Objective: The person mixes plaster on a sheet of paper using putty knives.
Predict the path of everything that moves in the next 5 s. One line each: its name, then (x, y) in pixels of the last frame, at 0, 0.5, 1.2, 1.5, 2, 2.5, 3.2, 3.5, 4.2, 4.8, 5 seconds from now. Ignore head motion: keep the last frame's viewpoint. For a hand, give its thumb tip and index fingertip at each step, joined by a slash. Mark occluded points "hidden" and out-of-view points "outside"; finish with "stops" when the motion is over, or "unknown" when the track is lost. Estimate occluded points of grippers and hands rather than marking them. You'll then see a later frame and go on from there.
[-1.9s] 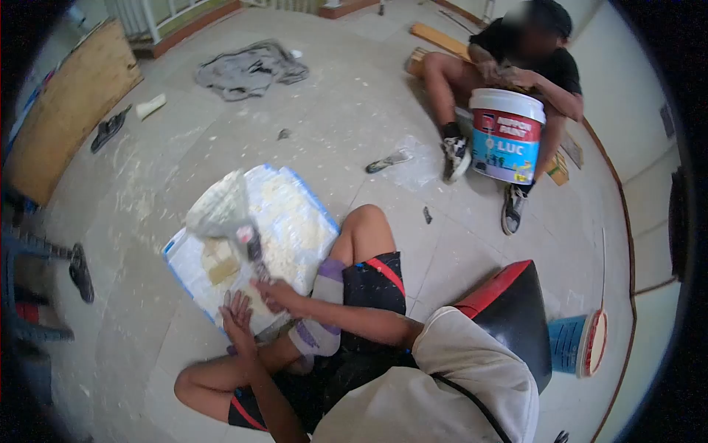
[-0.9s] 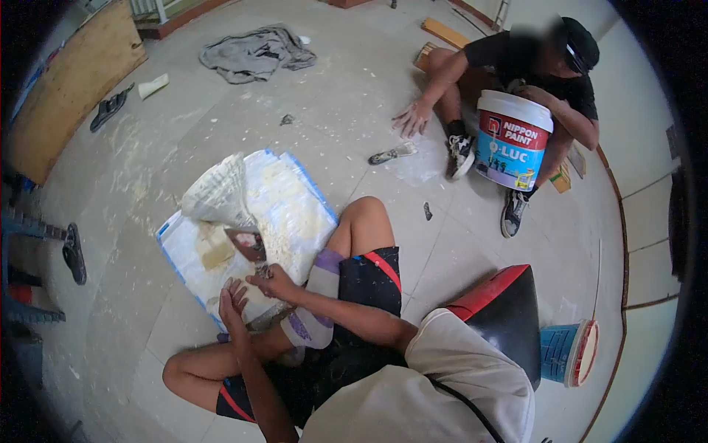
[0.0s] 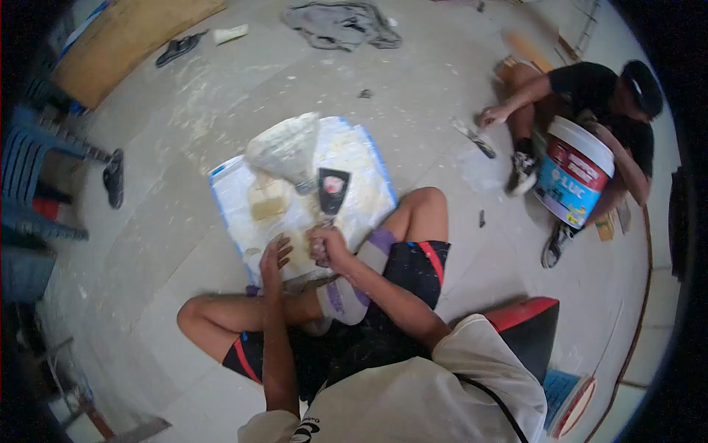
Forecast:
wide putty knife with red sticker: (329, 214) (320, 213) (323, 218) (325, 209) (319, 215) (315, 216) (304, 227) (282, 228) (277, 245) (282, 231) (304, 207)
left hand: (271, 243)/(280, 236) (272, 243)/(283, 235) (272, 242)/(282, 235) (273, 243)/(283, 236) (273, 242)/(284, 235) (274, 243)/(284, 235) (268, 245)/(281, 239) (252, 241)/(249, 238) (239, 234)/(238, 236) (248, 232)/(242, 233) (252, 232)/(245, 232)
right hand: (307, 231)/(313, 238) (305, 232)/(313, 242) (305, 229)/(319, 242) (310, 224)/(312, 238) (326, 208)/(317, 240) (317, 215)/(309, 241) (295, 235)/(288, 243) (293, 246)/(293, 245) (291, 260)/(288, 240) (296, 250)/(295, 230) (309, 232)/(314, 215)

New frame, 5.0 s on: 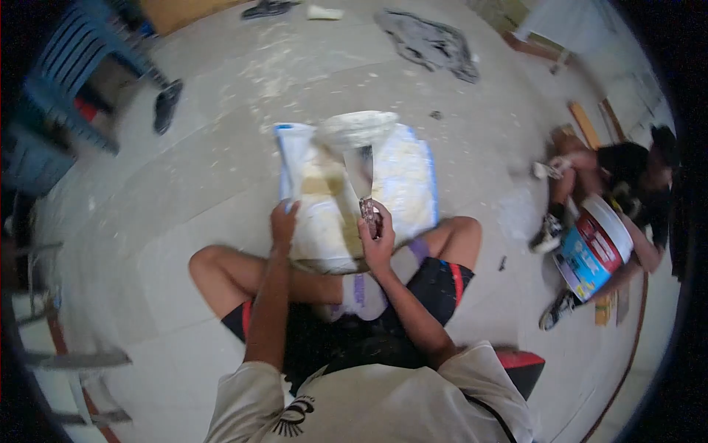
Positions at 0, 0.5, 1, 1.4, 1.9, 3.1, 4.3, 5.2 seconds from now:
wide putty knife with red sticker: (365, 195) (429, 180) (434, 172) (446, 165) (432, 178) stops
left hand: (298, 202)/(289, 201) (307, 201)/(297, 202) (303, 200)/(289, 198) (307, 201)/(293, 200) (298, 204)/(293, 202) (302, 212)/(301, 213) (320, 218)/(315, 208) (328, 217)/(324, 204)
right hand: (363, 219)/(371, 206) (441, 193)/(449, 186) (438, 188)/(442, 188) (455, 189)/(443, 180) (445, 192)/(446, 191) (331, 215)/(339, 202) (327, 211)/(330, 208) (330, 209)/(330, 208)

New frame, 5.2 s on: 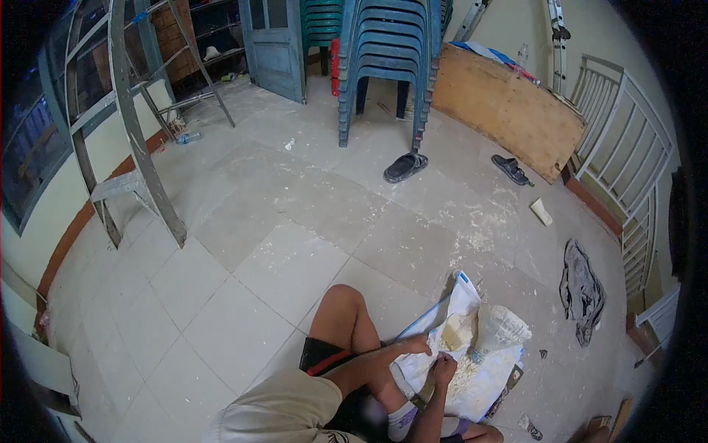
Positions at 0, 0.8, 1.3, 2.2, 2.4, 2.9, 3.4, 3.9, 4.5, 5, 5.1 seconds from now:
right hand: (440, 355)/(439, 354) (439, 356)/(436, 362) (433, 357)/(435, 362) (429, 366)/(437, 370) (428, 364)/(436, 370) (432, 361)/(437, 368) (432, 361)/(434, 364) (434, 364)/(434, 365) (434, 362)/(438, 365) (476, 387)/(478, 391) (469, 385)/(471, 390)

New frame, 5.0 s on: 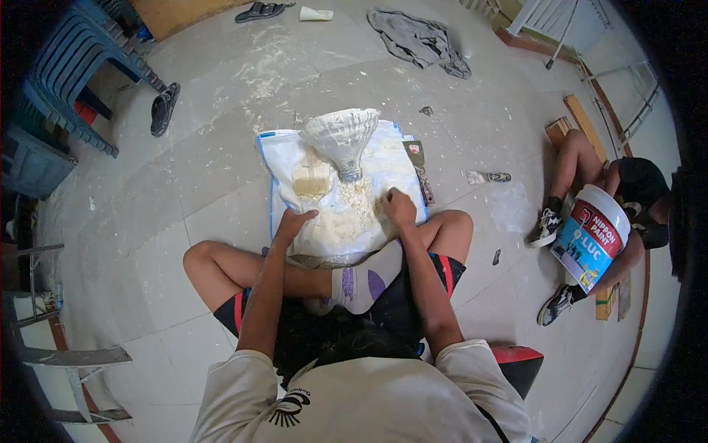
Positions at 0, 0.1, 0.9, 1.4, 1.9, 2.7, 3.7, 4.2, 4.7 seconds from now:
right hand: (379, 198)/(387, 198) (372, 202)/(381, 202) (365, 204)/(368, 206) (350, 218)/(360, 188) (345, 207)/(358, 180) (373, 188)/(372, 185) (391, 171)/(388, 188) (364, 183)/(364, 180) (351, 194)/(354, 189)

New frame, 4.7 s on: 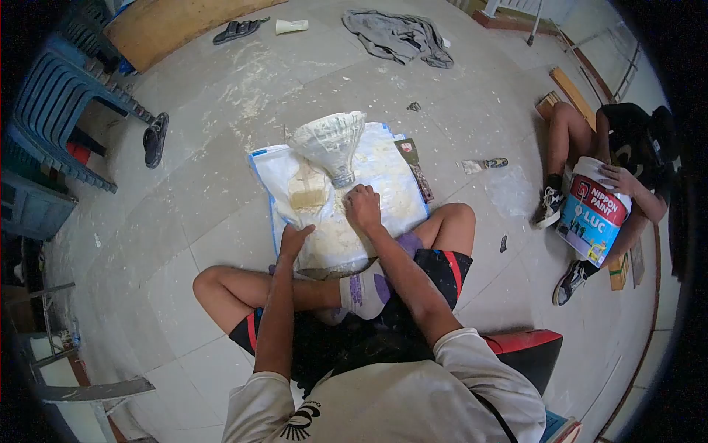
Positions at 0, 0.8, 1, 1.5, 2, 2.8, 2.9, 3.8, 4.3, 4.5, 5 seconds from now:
left hand: (313, 227)/(307, 223) (312, 228)/(305, 223) (312, 229)/(306, 224) (312, 229)/(307, 221) (312, 228)/(305, 222) (312, 227)/(305, 223) (312, 228)/(305, 224) (311, 228)/(302, 225) (312, 228)/(304, 224) (312, 227)/(304, 221) (301, 222)/(285, 215)
right hand: (349, 201)/(351, 196) (371, 185)/(366, 186) (378, 186)/(374, 187) (369, 194)/(366, 192) (366, 212)/(368, 197) (362, 204)/(362, 198) (361, 203)/(362, 198) (358, 210)/(368, 203) (365, 205)/(370, 204) (374, 194)/(379, 191) (419, 185)/(424, 181)

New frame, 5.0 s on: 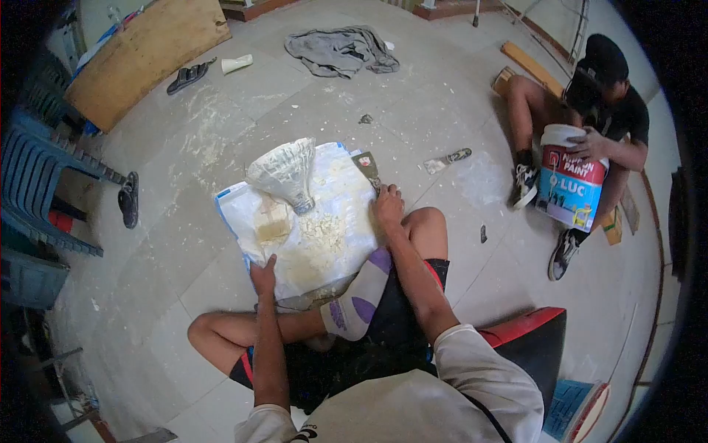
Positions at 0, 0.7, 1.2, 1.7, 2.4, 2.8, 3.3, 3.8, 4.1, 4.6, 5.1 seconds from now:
wide putty knife with red sticker: (374, 181) (387, 158) (333, 222) (310, 269) (305, 278) (306, 277) (307, 276) (263, 279) (284, 297) (295, 297) (295, 297)
narrow putty knife with black handle: (447, 161) (447, 161) (451, 159) (437, 152) (332, 268) (319, 280) (314, 272) (327, 271) (324, 289) (322, 298) (319, 296)
left hand: (273, 257)/(257, 253) (329, 177)/(321, 177) (337, 215)/(341, 223) (303, 255)/(318, 264) (295, 267)/(308, 267) (292, 268)/(307, 264) (293, 267)/(306, 264) (262, 275)/(257, 268) (292, 318)/(284, 309) (309, 326)/(303, 311) (306, 327)/(299, 312)
right hand: (380, 197)/(385, 192) (373, 185)/(371, 181) (448, 154)/(450, 144) (447, 165)/(449, 155) (342, 289)/(341, 267) (324, 298)/(329, 279) (316, 283)/(326, 269) (338, 285)/(339, 272) (337, 299)/(337, 285) (331, 309)/(332, 299) (326, 304)/(328, 294)

